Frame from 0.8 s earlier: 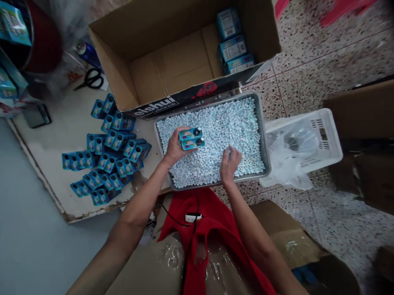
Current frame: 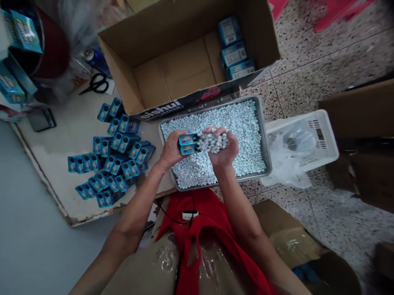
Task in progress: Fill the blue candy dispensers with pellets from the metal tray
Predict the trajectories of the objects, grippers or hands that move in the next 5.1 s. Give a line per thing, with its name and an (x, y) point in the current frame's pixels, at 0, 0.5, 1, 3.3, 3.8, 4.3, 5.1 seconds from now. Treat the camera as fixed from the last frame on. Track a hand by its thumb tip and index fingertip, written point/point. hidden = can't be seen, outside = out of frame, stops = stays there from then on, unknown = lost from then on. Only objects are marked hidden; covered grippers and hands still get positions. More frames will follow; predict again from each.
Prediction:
pair of blue candy dispensers: (189, 144) (194, 143) (182, 143) (78, 124) (86, 123) stops
pair of blue candy dispensers: (234, 55) (234, 55) (234, 55) (234, 55) (226, 59) (175, 51) (167, 68)
left hand: (192, 152)/(188, 135) (202, 151)/(193, 135) (192, 155)/(181, 136) (82, 130)/(69, 123) unknown
right hand: (230, 130)/(216, 138) (231, 146)/(220, 142) (199, 130)/(204, 122) (227, 44)/(234, 43) (216, 69)/(227, 45) (198, 61)/(195, 60) (167, 87)/(168, 38)

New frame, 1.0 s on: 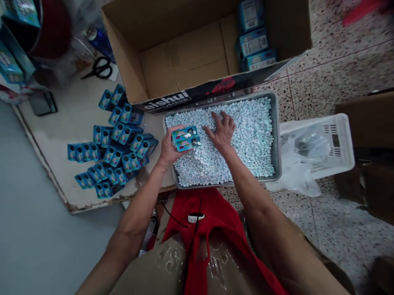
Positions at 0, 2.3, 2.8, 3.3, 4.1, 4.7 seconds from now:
pair of blue candy dispensers: (185, 138) (77, 110) (86, 109) stops
pair of blue candy dispensers: (254, 43) (254, 43) (242, 48) (187, 32) (176, 50) (160, 87)
left hand: (196, 153)/(186, 131) (79, 116)/(66, 108) unknown
right hand: (205, 126)/(211, 118) (247, 27)/(255, 28) (229, 58)/(245, 31) (212, 45)/(208, 44) (175, 73)/(181, 5) (213, 109)/(204, 110)

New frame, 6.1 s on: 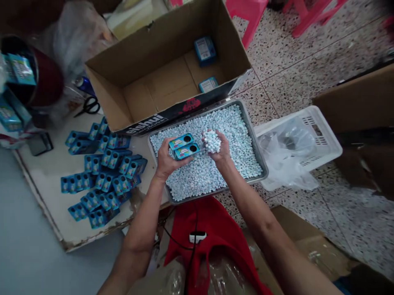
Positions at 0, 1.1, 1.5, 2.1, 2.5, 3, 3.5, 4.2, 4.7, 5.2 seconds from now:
pair of blue candy dispensers: (183, 147) (180, 157) (182, 154) (169, 153) (173, 154) (180, 161) (185, 159) (169, 165) (177, 162) (179, 159)
left hand: (192, 159)/(177, 140) (186, 164)/(180, 149) (189, 159)/(181, 145) (177, 164)/(166, 148) (177, 163)/(170, 146) (186, 169)/(181, 150) (190, 166)/(182, 150) (178, 171)/(164, 158) (181, 168)/(175, 153) (177, 162)/(178, 151)
right hand: (215, 129)/(209, 131) (207, 134)/(194, 145) (191, 151)/(188, 162) (189, 156)/(205, 146) (205, 140)/(197, 145) (206, 138)/(197, 145) (201, 153)/(187, 157) (187, 146)/(192, 141) (199, 145)/(191, 153) (217, 150)/(212, 148)

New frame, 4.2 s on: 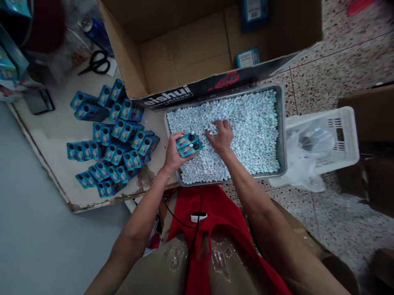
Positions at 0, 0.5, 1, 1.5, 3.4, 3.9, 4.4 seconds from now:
pair of blue candy dispensers: (189, 145) (197, 139) (197, 136) (193, 141) (107, 134) (89, 131) (67, 128)
blue candy dispenser: (254, 10) (254, 10) (254, 10) (254, 10) (254, 10) (254, 10) (222, 5)
left hand: (197, 154)/(183, 137) (199, 151)/(198, 133) (197, 144)/(202, 132) (201, 156)/(189, 133) (87, 147)/(41, 142) unknown
right hand: (207, 128)/(212, 123) (241, 128)/(227, 136) (247, 137)/(238, 134) (208, 142)/(212, 131) (245, 133)/(256, 128) (253, 4)/(264, 1) (213, 20)/(233, 1)

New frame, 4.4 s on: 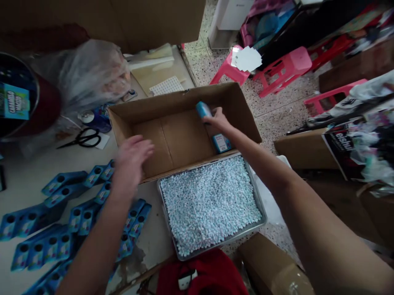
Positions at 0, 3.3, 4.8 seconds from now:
blue candy dispenser: (204, 112) (203, 204) (192, 205)
blue candy dispenser: (222, 143) (194, 204) (190, 204)
left hand: (149, 143)/(139, 142) (218, 224)/(196, 203) (212, 213)/(188, 203)
right hand: (201, 121)/(210, 111) (226, 191)/(222, 196) (243, 223)/(239, 213)

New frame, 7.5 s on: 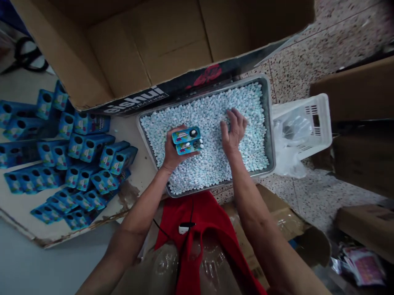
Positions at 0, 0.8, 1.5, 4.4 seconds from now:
blue candy dispenser: (186, 135) (195, 158) (200, 153) outside
blue candy dispenser: (189, 147) (191, 161) (196, 157) hidden
left hand: (198, 158)/(182, 131) (198, 169)/(188, 145) (206, 167)/(190, 138) unknown
right hand: (221, 123)/(224, 114) (243, 146)/(233, 152) (222, 156)/(222, 143) (182, 155)/(177, 146)

